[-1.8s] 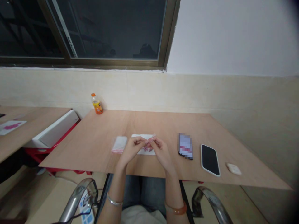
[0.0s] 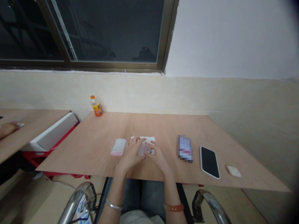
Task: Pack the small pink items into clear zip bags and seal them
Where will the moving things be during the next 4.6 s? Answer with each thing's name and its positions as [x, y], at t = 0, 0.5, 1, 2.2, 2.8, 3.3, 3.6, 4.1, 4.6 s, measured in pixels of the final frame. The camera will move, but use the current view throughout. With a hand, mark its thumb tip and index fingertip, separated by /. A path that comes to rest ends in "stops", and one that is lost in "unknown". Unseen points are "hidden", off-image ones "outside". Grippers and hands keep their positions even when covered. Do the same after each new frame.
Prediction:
clear zip bag with red seal: [143, 148] [137, 144] [137, 145] [138, 146] [140, 148] stops
left hand: [144, 155]/[147, 142] [141, 147]/[138, 138] [140, 148]/[137, 140] [141, 148]/[138, 138] [145, 151]/[142, 142] [145, 151]/[142, 142] [144, 150]/[142, 140] [143, 151]/[141, 139] [144, 152]/[143, 142]
right hand: [146, 153]/[144, 144] [149, 147]/[148, 146] [148, 153]/[147, 153] unknown

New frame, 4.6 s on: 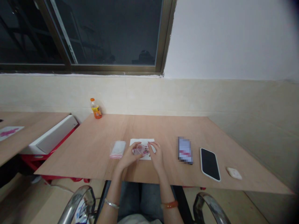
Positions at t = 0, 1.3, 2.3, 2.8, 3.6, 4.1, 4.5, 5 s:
right hand: [149, 146]/[147, 144] [147, 145]/[146, 146] [151, 152]/[150, 150] [151, 148]/[151, 149] [151, 152]/[149, 147] [151, 154]/[148, 151] [152, 151]/[149, 148] [146, 148]/[143, 147]

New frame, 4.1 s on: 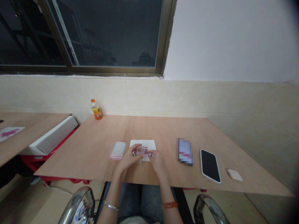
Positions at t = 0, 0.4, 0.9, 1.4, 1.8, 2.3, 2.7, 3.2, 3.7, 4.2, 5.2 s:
left hand: [143, 155]/[142, 145] [143, 155]/[142, 145] [144, 158]/[144, 147] [144, 158]/[144, 146] [144, 156]/[143, 146] [144, 154]/[143, 146] [143, 156]/[143, 147] [145, 157]/[145, 149] [144, 153]/[141, 148] [143, 149]/[140, 147] [135, 141]/[135, 143]
right hand: [151, 155]/[148, 152] [152, 152]/[149, 150] [146, 149]/[143, 148] [145, 152]/[142, 151] [155, 153]/[152, 148] [153, 159]/[149, 156] [154, 157]/[151, 154] [145, 151]/[142, 150] [143, 158]/[143, 145] [148, 150]/[147, 144] [144, 147]/[142, 148]

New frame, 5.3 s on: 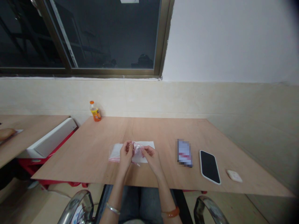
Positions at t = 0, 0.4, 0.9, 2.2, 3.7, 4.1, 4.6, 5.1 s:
clear zip bag with red seal: [137, 153] [142, 151] [144, 152] [144, 153] [148, 152] stops
left hand: [133, 143]/[134, 145] [136, 144]/[137, 145] [140, 147]/[139, 147] [142, 146]/[142, 148] [146, 146]/[150, 145] [144, 146]/[147, 145] stops
right hand: [142, 149]/[141, 151] [147, 146]/[145, 146] [149, 145]/[148, 146] [146, 147]/[145, 146] [147, 146]/[147, 145] [148, 145]/[146, 145] [151, 145]/[149, 144] [152, 145]/[148, 145]

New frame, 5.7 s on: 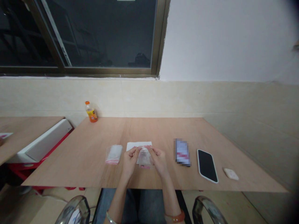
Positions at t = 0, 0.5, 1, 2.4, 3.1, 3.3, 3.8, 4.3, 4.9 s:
clear zip bag with red seal: [145, 157] [143, 149] [145, 137] [160, 146] stops
clear zip bag with red seal: hidden hidden hidden hidden hidden hidden [116, 152] [111, 151] [132, 150]
left hand: [141, 148]/[144, 148] [141, 143]/[140, 143] [141, 134]/[142, 134] [158, 155]/[162, 153] [150, 152]/[155, 149] [138, 147]/[140, 144] [114, 157]/[109, 156] [111, 151]/[101, 145] [135, 148]/[130, 142]
right hand: [148, 147]/[144, 149] [148, 143]/[147, 144] [149, 135]/[149, 136] [163, 157]/[160, 151] [161, 152]/[158, 151] [162, 150]/[158, 150] [159, 146]/[157, 143] [154, 147]/[150, 145] [135, 156]/[130, 154]

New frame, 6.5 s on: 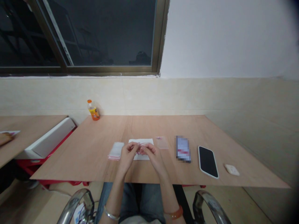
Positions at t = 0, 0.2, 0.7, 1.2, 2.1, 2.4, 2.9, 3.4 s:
clear zip bag with red seal: [142, 148] [144, 148] [142, 149] [144, 145] [146, 139] [146, 143] [143, 149] [137, 148]
left hand: [140, 144]/[141, 149] [142, 146]/[143, 147] [140, 145]/[141, 148] [140, 146]/[140, 143] [145, 150]/[149, 145] [145, 155]/[142, 138] [145, 153]/[143, 139] [142, 148]/[133, 136]
right hand: [143, 147]/[140, 150] [144, 146]/[142, 149] [143, 145]/[139, 149] [145, 147]/[143, 153] [149, 144]/[150, 140] [149, 144]/[148, 141] [147, 146]/[142, 146] [147, 143]/[140, 147]

